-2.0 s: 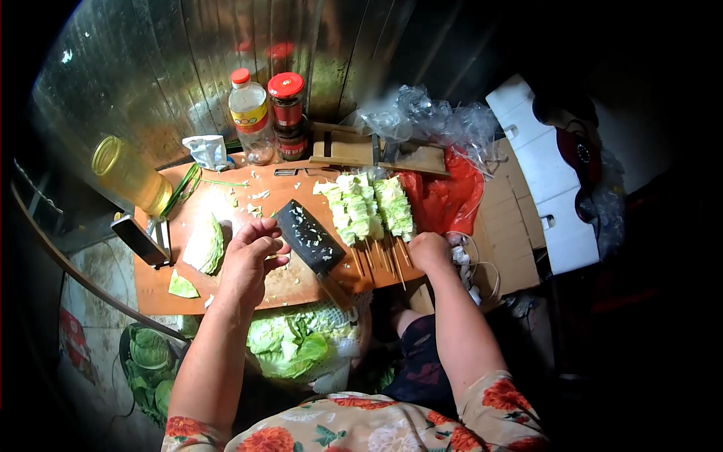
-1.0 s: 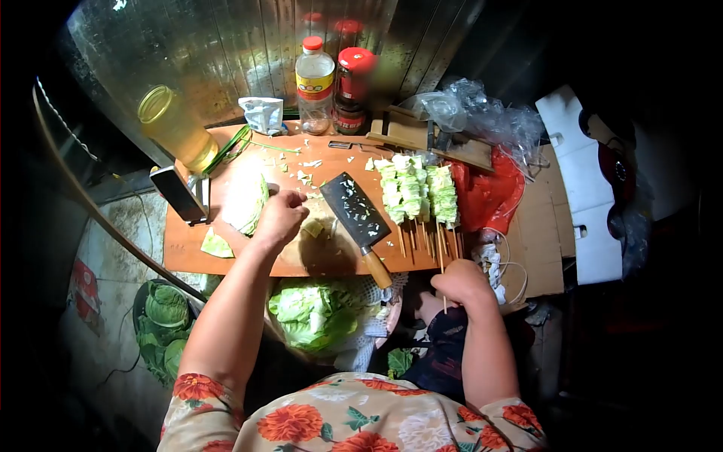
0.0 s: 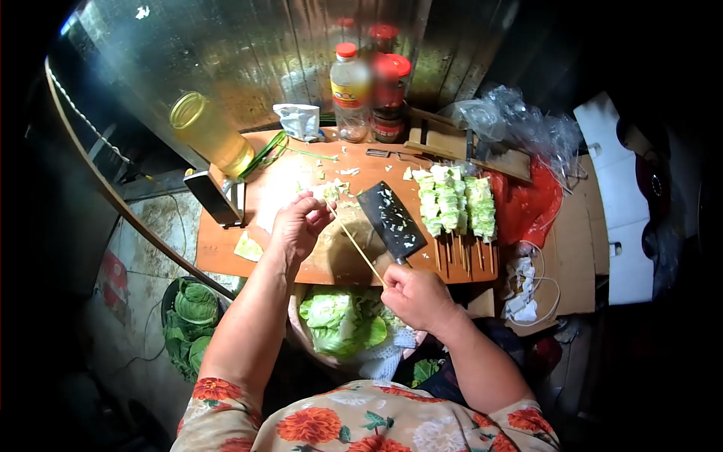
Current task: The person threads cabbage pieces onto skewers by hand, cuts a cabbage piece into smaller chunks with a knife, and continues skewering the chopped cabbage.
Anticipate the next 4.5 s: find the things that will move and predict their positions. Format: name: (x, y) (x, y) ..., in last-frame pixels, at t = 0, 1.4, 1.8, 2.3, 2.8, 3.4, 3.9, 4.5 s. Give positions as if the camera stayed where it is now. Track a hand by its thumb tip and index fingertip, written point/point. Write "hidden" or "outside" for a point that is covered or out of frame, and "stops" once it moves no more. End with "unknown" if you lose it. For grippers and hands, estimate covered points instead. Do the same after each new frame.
cleaver with wooden handle: (393, 225) (393, 225) (393, 225) (393, 225) (393, 221) (354, 241) (355, 236) (384, 222)
bamboo skewer: (358, 249) (374, 215) (422, 236) (410, 238) (419, 242) stops
large cabbage wedge: (275, 209) (275, 209) (286, 206) (286, 206) (321, 243) (327, 243) (328, 243) (334, 245)
pale cabbage chunk: (324, 194) (392, 239) (427, 249) (421, 257) stops
left hand: (318, 199)/(312, 192) (372, 247)/(377, 215) (277, 207)/(259, 189) (276, 221)/(250, 208) (310, 233)/(304, 232) (324, 238)/(312, 228) (324, 239)/(313, 228) (332, 245)/(320, 228)
right hand: (387, 292)/(395, 292) (396, 256)/(398, 265) (427, 262)/(434, 260) (400, 278)/(411, 270) (402, 268)/(417, 259) (370, 296)/(376, 284) (371, 283)/(375, 283) (387, 267)/(397, 261)

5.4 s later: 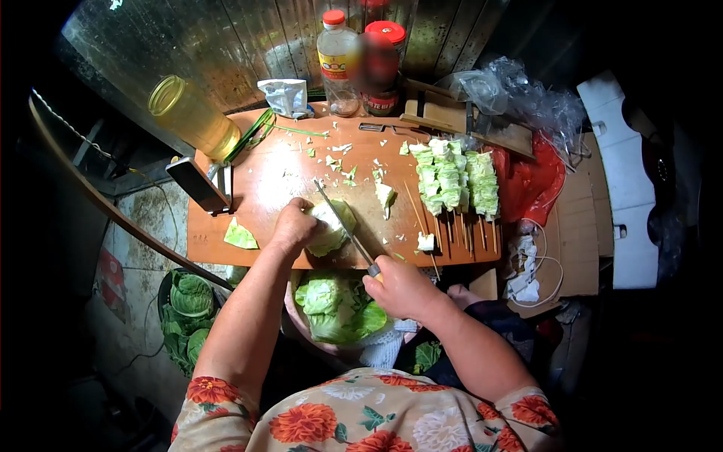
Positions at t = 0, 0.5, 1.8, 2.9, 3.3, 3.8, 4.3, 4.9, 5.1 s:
cleaver with wooden handle: (347, 229) (334, 221) (359, 226) (371, 203) (332, 230) (308, 242) (306, 244) (295, 254) (291, 257)
large cabbage wedge: (328, 227) (295, 222) (282, 221) (282, 221) (293, 227) (302, 226) stops
green cabbage chunk: hidden (343, 213) (358, 207) (376, 196) stops
left hand: (323, 227)/(313, 209) (278, 214)/(271, 195) (341, 213)/(334, 209) (338, 198)/(337, 190) (281, 220)/(272, 203) (290, 223)/(281, 210) (244, 293)/(244, 272) (226, 313)/(224, 312) (233, 284)/(232, 282)
right hand: (367, 279)/(381, 274) (353, 269)/(368, 265) (370, 279)/(381, 269) (375, 256)/(393, 256) (351, 287)/(370, 282) (337, 298)/(354, 288) (338, 302)/(352, 288) unknown

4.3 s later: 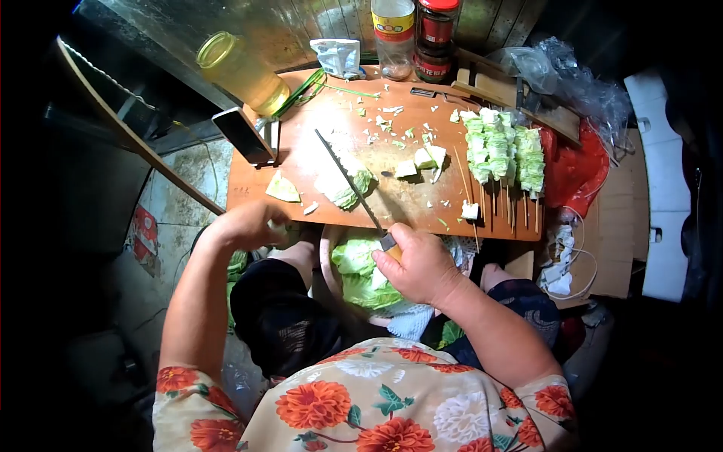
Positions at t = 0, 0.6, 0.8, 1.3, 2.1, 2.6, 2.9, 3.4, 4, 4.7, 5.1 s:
cleaver with wooden handle: (354, 186) (342, 194) (338, 196) (344, 197) (335, 203) (337, 201) (348, 191) (368, 191) (362, 183) (363, 179) (357, 174)
left hand: (281, 241)/(284, 222) (259, 263)/(257, 262) (270, 238)/(268, 236) (266, 286)/(269, 283) (284, 283)/(285, 276) (285, 245)/(285, 243) (290, 231)/(283, 233) (334, 182)/(308, 166) (350, 170)/(334, 162) stops

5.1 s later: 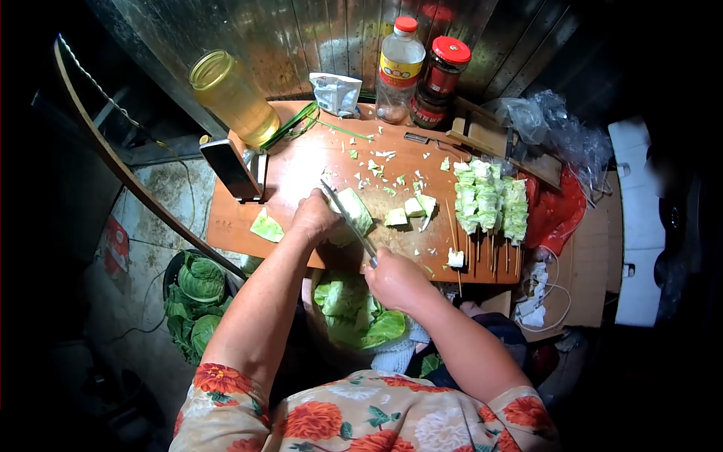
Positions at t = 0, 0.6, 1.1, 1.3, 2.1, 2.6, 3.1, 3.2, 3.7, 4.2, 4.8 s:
cleaver with wooden handle: (351, 224) (360, 196) (400, 207) (399, 215) (392, 212) (378, 222) (375, 214) (383, 215) (381, 225) (376, 229) (372, 218)
large cabbage wedge: (343, 219) (299, 220) stops
left hand: (343, 216)/(324, 202) (336, 198)/(342, 181) (353, 219)/(346, 205) (352, 213)/(348, 201) (349, 219)/(346, 204) (350, 216)/(347, 205) (347, 215)/(346, 205) (344, 214)/(345, 207) (342, 208)/(336, 198) (338, 208)/(333, 206) (342, 208)/(340, 210)
right hand: (370, 268)/(383, 265) (372, 260)/(386, 253) (393, 271)/(408, 273) (395, 274)/(412, 276) (389, 263)/(402, 264) (385, 279)/(399, 275) (376, 263)/(388, 261) (379, 262)/(390, 261) (374, 278)/(388, 272) (377, 281)/(391, 277) (379, 271)/(393, 271)

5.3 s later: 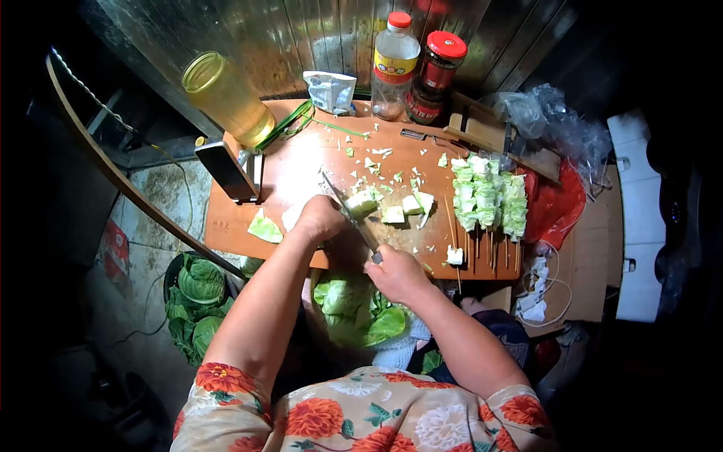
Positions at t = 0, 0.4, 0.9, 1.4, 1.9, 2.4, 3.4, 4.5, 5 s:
cleaver with wooden handle: (351, 216) (360, 246) (377, 276) (377, 264) stops
bamboo skewer: (454, 244) (454, 244) (454, 244) (454, 242) (413, 240) (391, 246) (416, 218) (409, 221) (376, 237)
pale cabbage chunk: (455, 255) (455, 255) (455, 255) (455, 257) (418, 260) (403, 269) (430, 248) (422, 249) (394, 266)
white cabbage chunk: hidden (304, 194) (381, 223) (385, 204) (363, 185) (351, 172) (419, 224) (411, 227) (381, 245)
left hand: (350, 223)/(339, 218) (308, 191)/(304, 197) (368, 231)/(383, 198) (384, 210)/(384, 191) (365, 194)/(360, 177) (355, 183)/(346, 162) (412, 231)/(417, 216) (358, 221)/(342, 211) (339, 181)/(335, 168)
right hand: (370, 264)/(382, 260) (397, 291)/(404, 284) (403, 298)/(412, 287) (455, 276)/(463, 278) (424, 284)/(431, 281) (413, 293)/(413, 284) (428, 259)/(429, 267) (423, 263)/(423, 268) (399, 282)/(402, 284)

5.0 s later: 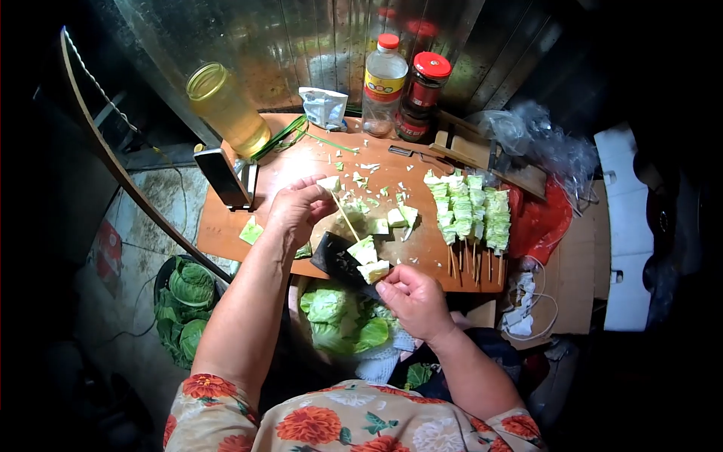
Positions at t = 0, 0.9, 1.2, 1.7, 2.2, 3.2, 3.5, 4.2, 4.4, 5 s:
bamboo skewer: (358, 243) (381, 233) (385, 229) (397, 227) (398, 231) (386, 238) (383, 241) (389, 240) (392, 242) (398, 228)
pale cabbage chunk: (374, 271) (390, 259) (396, 253) (406, 250) (406, 253) (397, 260) (393, 264) (399, 265) (402, 267) (405, 252)
white cabbage chunk: (363, 251) (383, 239) (389, 234) (401, 232) (401, 237) (388, 241) (384, 242) (390, 242) (393, 244) (399, 231)
leafy cabbage chunk: (329, 184) (378, 218) (383, 213) (394, 212) (393, 216) (380, 219) (375, 219) (382, 218) (386, 219) (393, 208)
light green cabbage chunk: (354, 211) (354, 211) (354, 211) (354, 211) (360, 213) (356, 179) (350, 174) (366, 174) (374, 175) (390, 178)
left hand: (326, 191)/(324, 179) (369, 212)/(369, 205) (354, 189)/(357, 183) (348, 214)/(342, 206) (356, 216)/(346, 213) (349, 187)/(345, 181) (343, 179)/(340, 168) (361, 184)/(354, 164) (365, 175)/(361, 167) (380, 184)/(378, 173)
right hand: (379, 286)/(382, 289) (390, 272)/(393, 277) (399, 268)/(397, 272) (409, 265)/(407, 270) (410, 269)/(409, 273) (401, 277)/(402, 282) (399, 280)/(396, 283) (403, 280)/(403, 285) (405, 281)/(403, 281) (408, 268)/(405, 269)

